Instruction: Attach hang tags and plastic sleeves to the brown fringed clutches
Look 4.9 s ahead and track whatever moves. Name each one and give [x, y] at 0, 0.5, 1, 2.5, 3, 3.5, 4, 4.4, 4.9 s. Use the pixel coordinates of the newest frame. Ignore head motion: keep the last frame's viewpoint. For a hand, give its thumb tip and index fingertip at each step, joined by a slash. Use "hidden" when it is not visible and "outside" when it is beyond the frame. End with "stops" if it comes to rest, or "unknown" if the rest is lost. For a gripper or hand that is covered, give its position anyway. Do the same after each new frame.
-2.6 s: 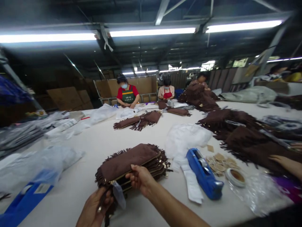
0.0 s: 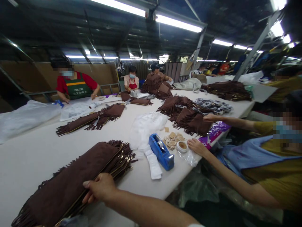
right hand: [84, 186]/[86, 193] [97, 183]/[100, 187] [161, 173]/[156, 169] outside outside outside outside outside outside

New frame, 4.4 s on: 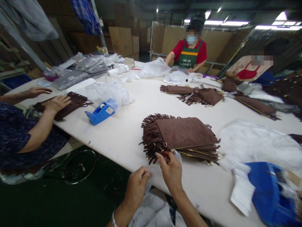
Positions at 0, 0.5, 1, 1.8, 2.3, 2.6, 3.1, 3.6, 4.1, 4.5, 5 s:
small clear plastic sleeve: [148, 181] [146, 184] [144, 190] [151, 186] [155, 180] [154, 184] [155, 180] [159, 174] [160, 167] [160, 161] [160, 160]
left hand: [150, 172]/[150, 178] [146, 174]/[146, 180] [147, 175]/[144, 181] [154, 171]/[154, 174] [157, 167]/[160, 170] [159, 171]/[159, 166] [157, 169]/[155, 164] [159, 162]/[159, 162] [158, 158]/[158, 159] [157, 154]/[158, 156] [158, 153]/[158, 152]
right hand: [159, 154]/[161, 155] [156, 157]/[158, 156] [153, 161]/[153, 160] [155, 163]/[157, 163] [159, 158]/[160, 163] [161, 155]/[161, 159] [161, 155]/[163, 161] [161, 156]/[164, 163] [166, 151]/[164, 156] [165, 153]/[163, 156] [165, 159]/[164, 160]

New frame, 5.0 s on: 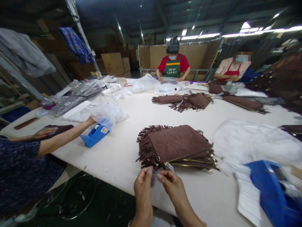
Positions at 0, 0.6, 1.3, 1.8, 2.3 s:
small clear plastic sleeve: [154, 177] [158, 177] [161, 177] [161, 181] [159, 178]
left hand: [150, 169]/[152, 169] [152, 167]/[156, 168] [156, 171]/[156, 166] [158, 167]/[156, 168] [158, 169]/[158, 169]
right hand: [159, 175]/[159, 176] [164, 172]/[163, 175] [164, 167]/[161, 169] [163, 169]/[162, 170] [162, 175]/[158, 171]

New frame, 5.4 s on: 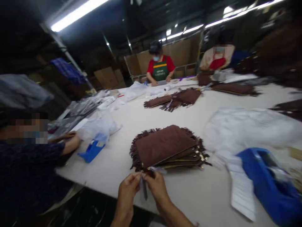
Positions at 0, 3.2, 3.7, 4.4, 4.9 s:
small clear plastic sleeve: [143, 188] hidden [138, 189] [135, 191] [133, 192]
right hand: [139, 176]/[140, 175] outside [142, 182]/[139, 185] [140, 179]/[137, 181] [141, 178]/[135, 175]

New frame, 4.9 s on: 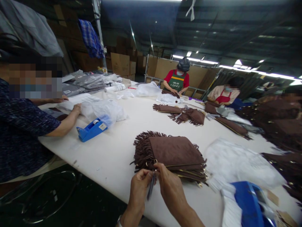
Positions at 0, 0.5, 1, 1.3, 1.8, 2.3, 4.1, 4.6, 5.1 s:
small clear plastic sleeve: [151, 185] [155, 184] [155, 186] [156, 186] [158, 181] [159, 184] [159, 194] [164, 186] [162, 184]
left hand: [154, 171]/[154, 176] [153, 173]/[153, 175] [155, 174]/[155, 174] [156, 174]/[156, 174] [157, 175]/[157, 175] [156, 175]/[156, 174] [161, 179]/[162, 179] [153, 175]/[152, 167] [177, 177]/[174, 159]
right hand: [161, 175]/[156, 169] [160, 176]/[157, 178] [158, 175]/[156, 178] [159, 176]/[157, 179] [158, 185]/[156, 176] [159, 181]/[156, 178] [163, 186]/[164, 188] [185, 164]/[180, 159] [186, 170]/[180, 160]

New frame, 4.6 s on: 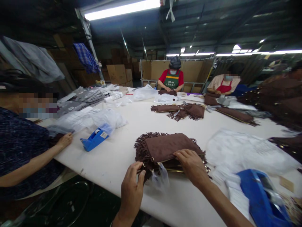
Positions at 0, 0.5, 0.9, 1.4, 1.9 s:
pair of brown fringed clutches: [170, 148] [168, 149] [169, 144] [164, 137] [109, 139]
small clear plastic sleeve: [156, 181] [154, 179] [152, 178] [135, 166] hidden
left hand: [145, 173]/[144, 165] [169, 172]/[165, 156] [153, 158]/[157, 153] [139, 147]/[145, 145] [98, 164]/[111, 149]
right hand: [178, 159]/[173, 155] [181, 165]/[175, 156] [177, 151]/[173, 148] [171, 139]/[167, 137] [127, 138]/[124, 137]

